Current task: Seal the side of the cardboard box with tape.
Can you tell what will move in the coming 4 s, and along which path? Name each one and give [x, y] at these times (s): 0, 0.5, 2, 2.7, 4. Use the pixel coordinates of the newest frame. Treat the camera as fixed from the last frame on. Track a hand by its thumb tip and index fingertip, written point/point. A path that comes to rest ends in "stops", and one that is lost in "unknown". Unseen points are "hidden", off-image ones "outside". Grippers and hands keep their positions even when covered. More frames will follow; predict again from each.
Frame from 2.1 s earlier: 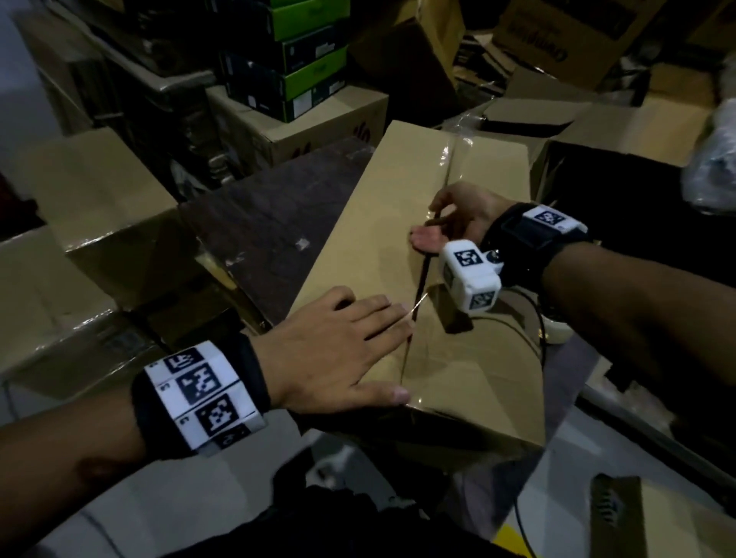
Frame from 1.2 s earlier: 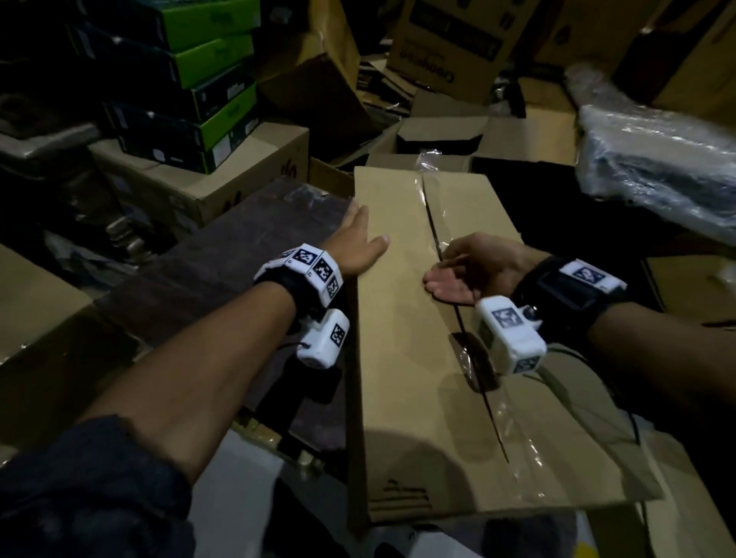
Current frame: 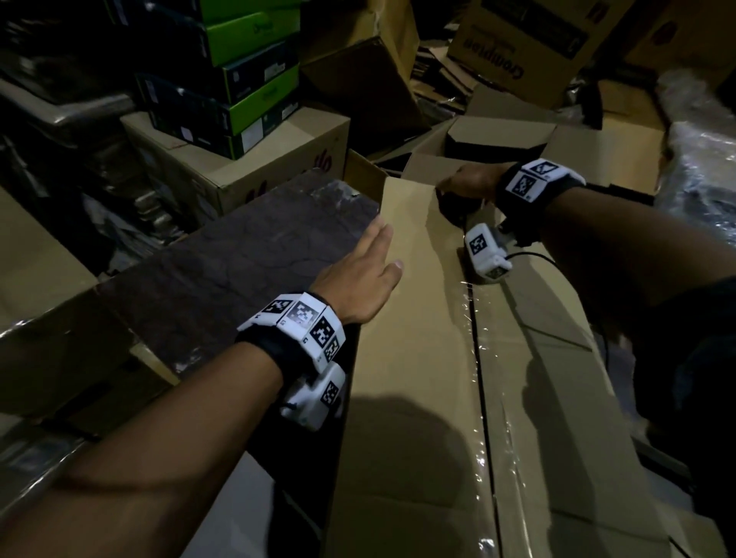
long brown cardboard box: [477, 368] [474, 365] [459, 418] [408, 284] [396, 272]
yellow tape dispenser with clear tape roll: [621, 452] [621, 452] [621, 452] hidden [629, 430]
left hand: [401, 260]/[391, 225] [399, 257]/[389, 224] outside/[343, 477] [358, 344]/[331, 298] [505, 449]/[506, 465]
right hand: [442, 182]/[449, 192] [434, 171]/[448, 181] outside [505, 345]/[524, 313] [560, 449]/[557, 449]

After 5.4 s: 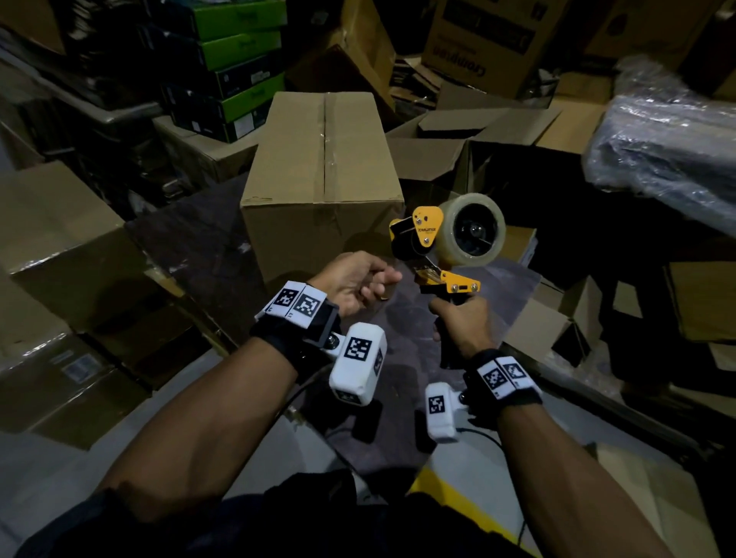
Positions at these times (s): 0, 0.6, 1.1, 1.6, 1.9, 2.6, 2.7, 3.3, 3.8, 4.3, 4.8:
yellow tape dispenser with clear tape roll: [451, 251] [461, 237] [395, 175] [371, 161] [370, 165] [375, 166] [376, 165] [368, 167] [361, 165] [435, 158] [475, 156]
left hand: [384, 271]/[390, 271] [289, 248]/[296, 266] [218, 192]/[229, 221] [221, 200]/[233, 220] [236, 206]/[242, 225] [247, 214]/[251, 204] [252, 218]/[249, 208] [251, 189]/[256, 196] [246, 190]/[269, 204] [239, 188]/[255, 208] [242, 186]/[255, 203]
right hand: [431, 305]/[437, 310] [446, 296]/[448, 298] [394, 231]/[405, 235] [385, 220]/[390, 214] [384, 218]/[389, 213] [387, 217]/[395, 211] [387, 217]/[394, 212] [382, 217]/[391, 213] [378, 210]/[393, 211] [445, 207]/[457, 214] [480, 207]/[491, 212]

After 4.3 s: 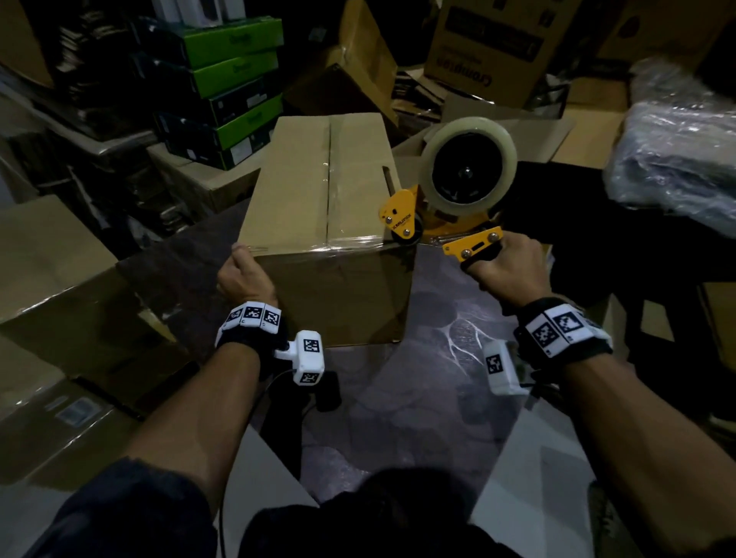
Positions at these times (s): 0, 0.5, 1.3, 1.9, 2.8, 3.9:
long brown cardboard box: [330, 227] [330, 228] [324, 227] [309, 216] [302, 223] [301, 221]
yellow tape dispenser with clear tape roll: [452, 201] [499, 196] [472, 249] [427, 279] [451, 256] [450, 331]
left hand: [229, 241]/[249, 259] [233, 239]/[249, 252] [221, 235]/[246, 246] [256, 241]/[220, 250] [347, 263]/[331, 248] [346, 265]/[334, 253]
right hand: [464, 258]/[478, 263] [505, 254]/[517, 259] [463, 305]/[469, 316] [407, 325]/[413, 337] [448, 307]/[461, 314] [455, 382]/[470, 390]

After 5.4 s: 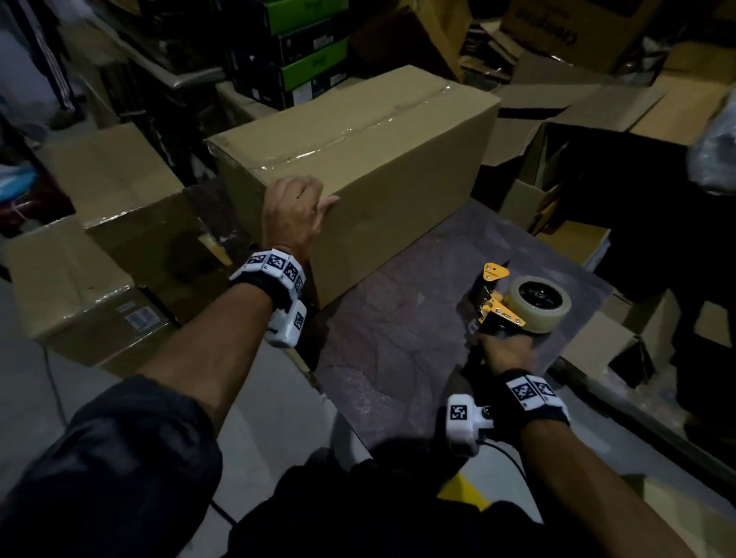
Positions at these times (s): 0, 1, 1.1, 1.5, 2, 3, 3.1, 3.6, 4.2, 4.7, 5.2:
long brown cardboard box: [357, 173] [326, 174] [328, 172] [326, 166] [330, 157] [372, 168] [379, 173] [373, 166] [367, 172] stops
yellow tape dispenser with clear tape roll: [515, 306] [460, 274] [460, 274] [460, 274] [460, 274] [460, 274] [460, 274] [461, 269] [507, 301] [514, 296] [513, 274]
left hand: [332, 190]/[314, 190] [179, 144]/[169, 128] [176, 136]/[169, 121] [210, 112]/[182, 124] [289, 132]/[265, 139] [299, 156]/[302, 147] [302, 157]/[312, 151] [317, 178]/[324, 164] [397, 306]/[397, 307] [430, 278]/[425, 304] [453, 252]/[464, 281]
right hand: [480, 336]/[508, 345] [310, 179]/[328, 153] [305, 179]/[322, 154] [321, 152]/[346, 135] [368, 185]/[390, 197] [408, 187]/[454, 192] [405, 189]/[453, 197] [451, 266]/[474, 277] [463, 337]/[476, 350] [472, 346]/[475, 340] [467, 328]/[485, 336]

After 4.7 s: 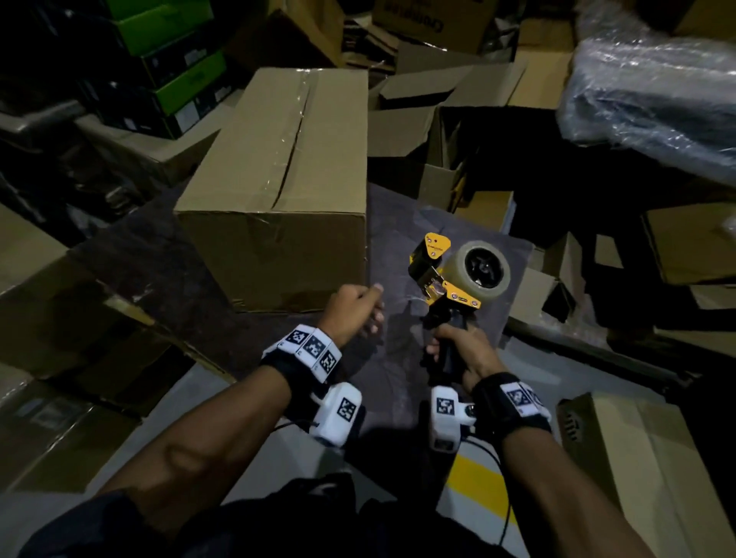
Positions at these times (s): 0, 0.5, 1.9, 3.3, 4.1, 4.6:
yellow tape dispenser with clear tape roll: [459, 280] [456, 262] [493, 264] [331, 160] [304, 157] [308, 157]
left hand: [378, 284]/[381, 311] [395, 255]/[413, 280] [368, 287]/[378, 292] [161, 193]/[175, 201] [182, 206]/[183, 213] [179, 216]/[191, 207]
right hand: [434, 337]/[436, 330] [427, 324]/[445, 327] [469, 329]/[476, 329] [343, 236]/[357, 220] [329, 228]/[345, 215] [330, 228]/[345, 218]

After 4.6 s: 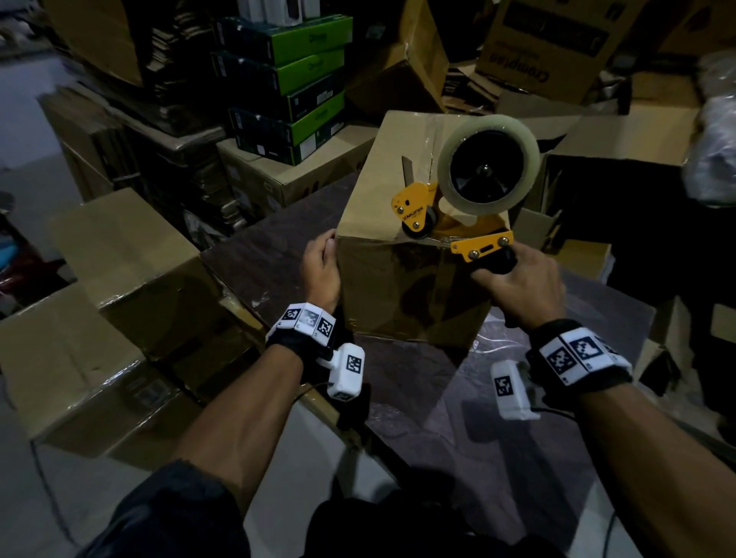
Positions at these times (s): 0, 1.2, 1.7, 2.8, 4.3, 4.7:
long brown cardboard box: [411, 230] [420, 226] [427, 219] stops
yellow tape dispenser with clear tape roll: [467, 201] [499, 178] [602, 204] [595, 274] [532, 337] [532, 337]
left hand: [330, 240]/[337, 233] [332, 221]/[338, 226] [342, 217]/[351, 225] [343, 217]/[362, 227] [456, 240]/[455, 212] [448, 249]/[458, 219]
right hand: [474, 269]/[488, 261] [519, 243]/[531, 236] [608, 270]/[616, 264] [604, 330]/[620, 330] [479, 241]/[494, 214] [484, 246]/[489, 226]

